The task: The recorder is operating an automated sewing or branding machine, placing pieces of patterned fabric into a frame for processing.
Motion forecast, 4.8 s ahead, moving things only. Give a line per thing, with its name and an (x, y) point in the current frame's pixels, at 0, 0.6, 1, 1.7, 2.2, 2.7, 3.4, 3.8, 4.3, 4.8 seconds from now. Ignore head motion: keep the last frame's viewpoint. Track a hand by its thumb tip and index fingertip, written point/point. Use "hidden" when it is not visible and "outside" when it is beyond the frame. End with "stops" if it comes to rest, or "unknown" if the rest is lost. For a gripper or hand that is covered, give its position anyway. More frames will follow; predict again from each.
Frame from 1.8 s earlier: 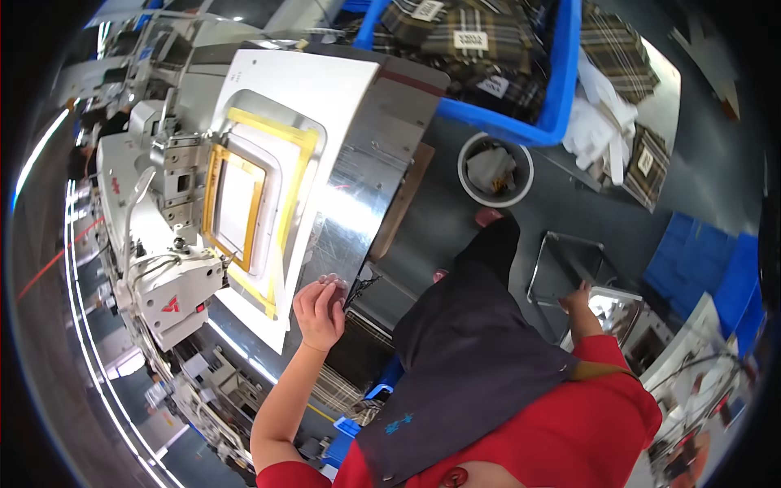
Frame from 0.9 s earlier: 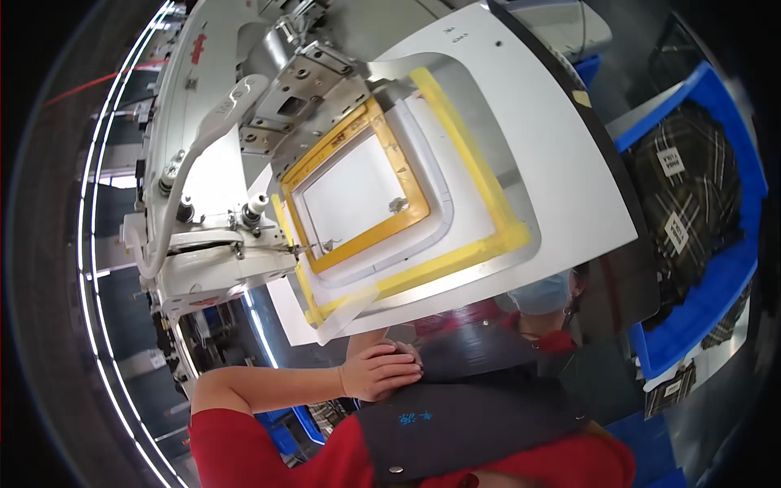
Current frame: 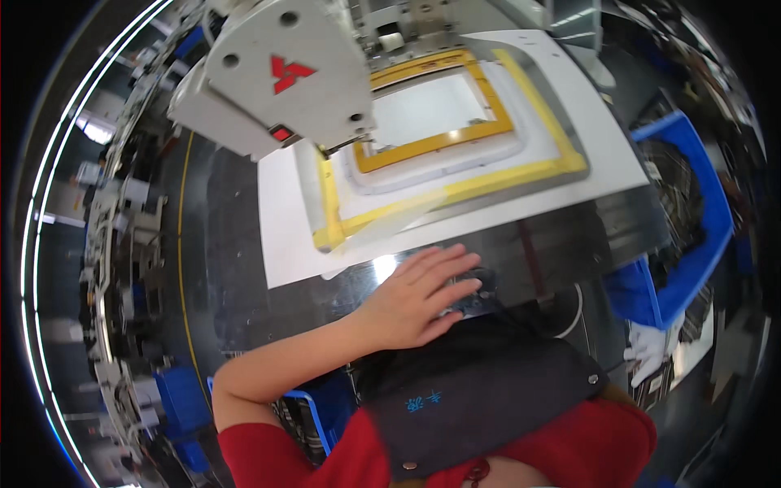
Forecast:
white rounded strip: hidden hidden hidden (646, 260) (418, 251) (421, 221) (414, 212) (408, 169) (415, 143) (439, 136)
white rounded strip: hidden hidden hidden (638, 248) (429, 267) (446, 255) stops
left hand: (452, 313)/(477, 281) (368, 229)/(374, 203) (365, 228)/(369, 210) (501, 269)/(514, 225) (412, 266)/(411, 241) (395, 256)/(393, 251) (396, 223)/(388, 223) (397, 241)/(392, 208) (423, 221)/(413, 172) (411, 218)/(405, 172)
right hand: (514, 296)/(518, 299) (604, 326)/(606, 322) (640, 329)/(653, 321) (648, 258)/(653, 235) (465, 276)/(449, 248) (474, 239)/(462, 209) (443, 213)/(448, 212) (420, 167)/(433, 164) (433, 155)/(451, 145) (483, 139)/(504, 135)

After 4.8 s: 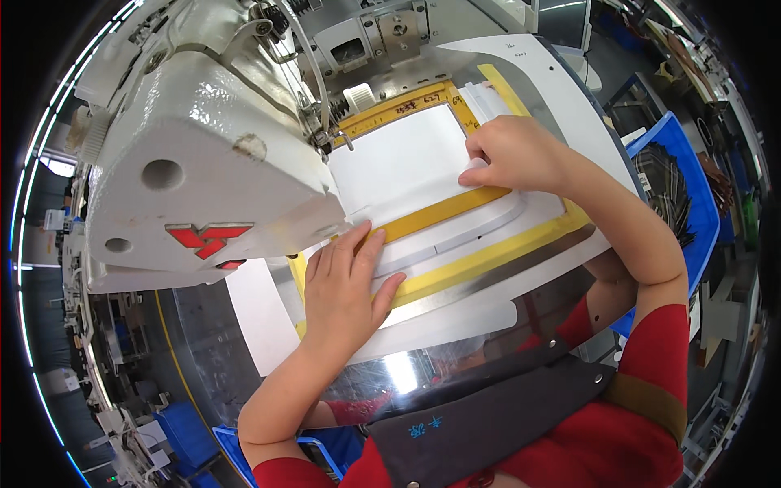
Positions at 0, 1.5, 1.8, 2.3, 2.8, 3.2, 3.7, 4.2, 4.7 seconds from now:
white rounded strip: (417, 199) (412, 197) (414, 198) (414, 193) (410, 198) (375, 214) (403, 202) stops
left hand: (390, 277)/(379, 231) (391, 270)/(378, 228) (397, 269)/(381, 228) (399, 268)/(380, 228) (426, 307)/(425, 285) (427, 301)/(427, 284) (385, 325)/(376, 309) (275, 396)/(258, 396) (250, 399)/(255, 398)
right hand: (464, 179)/(487, 170) (493, 240)/(494, 233) (481, 186)/(477, 179) (488, 160)/(477, 161) (474, 173)/(475, 164) (390, 230)/(386, 210) (475, 257)/(459, 231) (469, 332)/(438, 333) (464, 335)/(438, 334)

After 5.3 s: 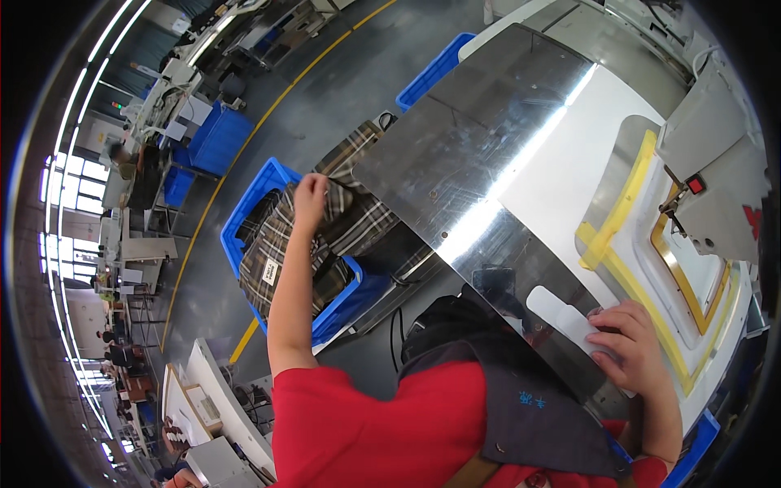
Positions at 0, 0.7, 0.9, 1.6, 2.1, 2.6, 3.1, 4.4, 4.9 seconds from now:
large plaid fabric panel: (348, 201) (267, 157) (394, 159) (473, 208) (501, 198) (536, 210) (579, 227) (645, 241) (677, 248)
left hand: (324, 175)/(324, 181) (226, 114)/(242, 107) (391, 74)/(408, 78) (503, 148)/(496, 130) (561, 155)/(547, 141) (603, 140)/(606, 120) (557, 138)/(569, 117) (595, 142)/(598, 126) (591, 301)/(631, 265)
right hand: (595, 355)/(594, 339) (592, 357)/(590, 340) (589, 359)/(591, 338) (560, 230)/(535, 203) (572, 245)/(567, 218) (599, 277)/(598, 247) (632, 311)/(639, 279) (723, 249)/(728, 243) (645, 349)/(670, 320)

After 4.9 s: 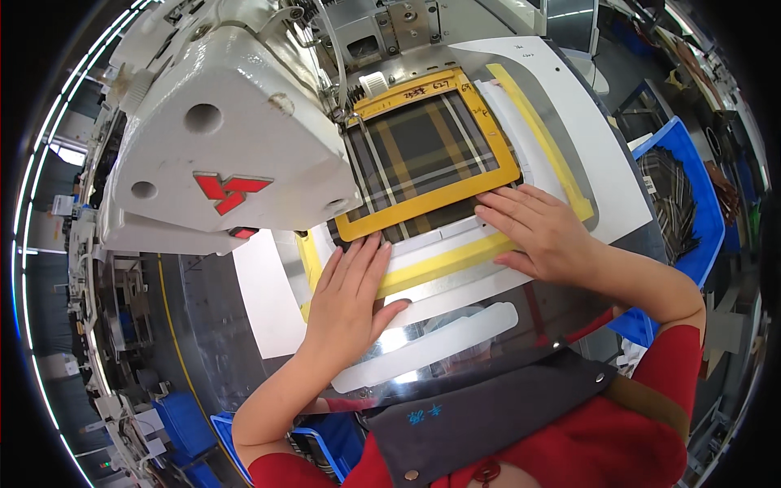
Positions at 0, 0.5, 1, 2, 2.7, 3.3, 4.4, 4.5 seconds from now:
large plaid fabric panel: (417, 159) (420, 160) (419, 159) (361, 245) stops
plaid fabric piece with brand label: hidden hidden hidden (650, 188) (482, 241) (410, 154) (434, 152) (433, 152)
left hand: (401, 303)/(387, 248) (398, 297)/(383, 254) (399, 297)/(389, 262) (370, 282)/(370, 255) (450, 263)/(458, 237) (290, 214)/(296, 202) (345, 201)/(345, 173) (344, 203)/(345, 177)
right hand: (494, 257)/(482, 211) (495, 270)/(486, 224) (499, 266)/(496, 220) (637, 200)/(632, 185) (547, 216)/(560, 142) (436, 119)/(434, 117) (398, 246)/(375, 226) (397, 243)/(376, 222)

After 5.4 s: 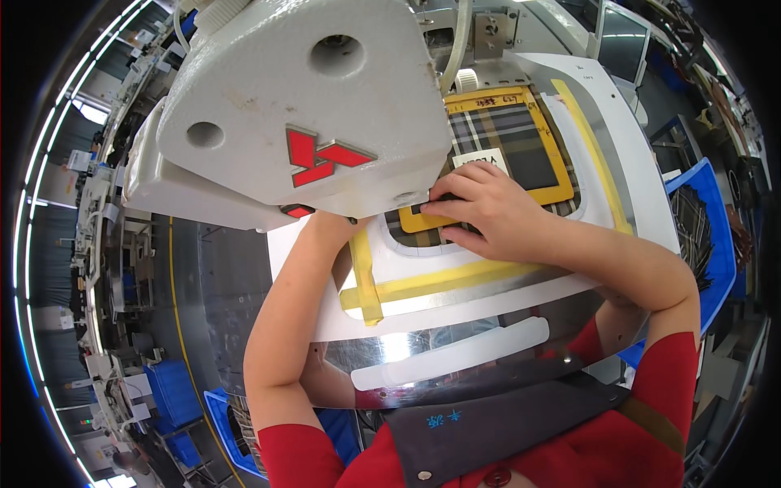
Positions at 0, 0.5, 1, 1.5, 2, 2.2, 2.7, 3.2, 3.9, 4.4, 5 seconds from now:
plaid fabric piece with brand label: (488, 149) (490, 140) (487, 146) (471, 197) (469, 241) (472, 237) (487, 225) (489, 228) (485, 229) (457, 236) (432, 240)
left hand: (381, 187)/(390, 164) (375, 141)/(395, 126) (389, 169)/(395, 132) (359, 194)/(372, 178) (371, 212)/(366, 191) (372, 217)/(362, 196) (450, 272)/(460, 226) (450, 272)/(450, 227) (448, 271)/(445, 229) (426, 274)/(409, 237) (442, 266)/(426, 222)
right hand: (450, 234)/(431, 214) (450, 219)/(436, 203) (450, 231)/(435, 216) (434, 206)/(419, 178) (445, 245)/(427, 217) (459, 243)/(444, 212) (538, 230)/(539, 192) (548, 223)/(547, 190) (545, 227)/(542, 193) (516, 238)/(515, 198) (477, 249)/(474, 206)

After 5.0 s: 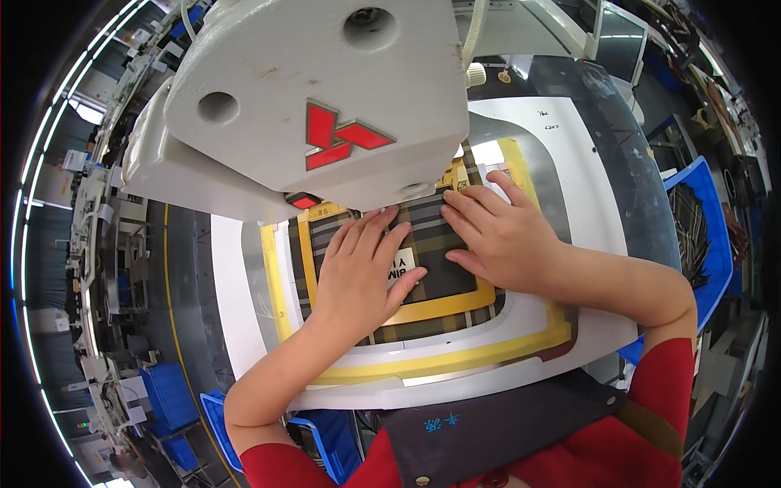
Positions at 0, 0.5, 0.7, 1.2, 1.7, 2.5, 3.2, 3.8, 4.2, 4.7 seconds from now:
plaid fabric piece with brand label: (409, 244) (394, 255) (385, 256) (359, 254) (351, 253) (347, 251) (348, 223) (304, 227) (304, 229) (342, 204)
left hand: (419, 270)/(402, 226) (415, 267)/(399, 220) (418, 266)/(408, 216) (403, 276)/(426, 243) (413, 289)/(430, 259) (409, 280)/(419, 251) (404, 274)/(409, 237) (406, 246)/(393, 204) (406, 261)/(395, 212) (428, 363)/(449, 336)
right hand: (455, 252)/(451, 209) (432, 261)/(426, 216) (453, 273)/(440, 235) (464, 313)/(450, 287) (455, 313)/(448, 289) (448, 303)/(445, 284) (443, 263)/(434, 239) (449, 220)/(442, 202) (452, 231)/(439, 213) (450, 213)/(446, 177)

